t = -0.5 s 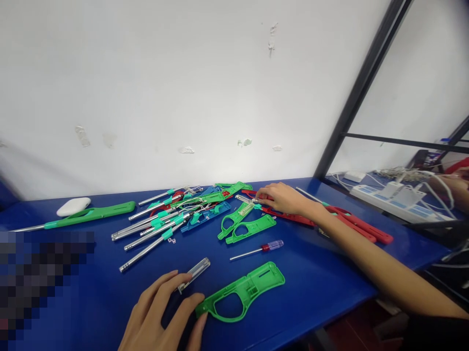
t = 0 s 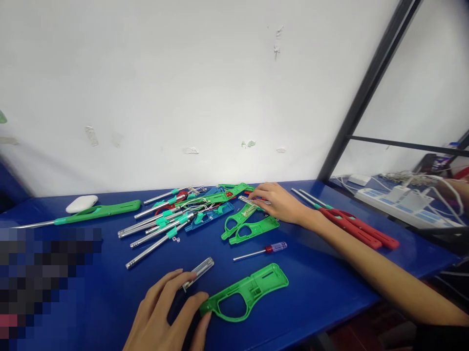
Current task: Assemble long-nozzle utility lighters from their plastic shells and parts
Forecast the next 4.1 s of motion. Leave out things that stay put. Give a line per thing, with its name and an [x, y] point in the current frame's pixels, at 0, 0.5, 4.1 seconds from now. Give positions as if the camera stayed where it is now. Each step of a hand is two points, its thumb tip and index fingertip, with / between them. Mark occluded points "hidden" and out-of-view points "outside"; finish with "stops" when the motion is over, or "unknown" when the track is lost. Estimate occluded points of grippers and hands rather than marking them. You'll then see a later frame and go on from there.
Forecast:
green plastic lighter shell half: hidden [249, 291] [239, 302]
right hand: [251, 208]/[248, 200] [189, 220]/[186, 212] [237, 296]/[226, 296]

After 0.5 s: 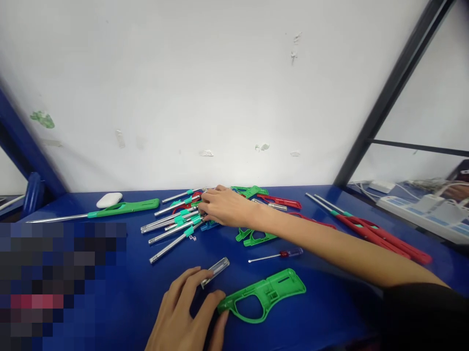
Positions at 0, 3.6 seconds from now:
green plastic lighter shell half: [265, 292] [259, 301]
right hand: [205, 219]/[202, 211] [258, 294]/[245, 294]

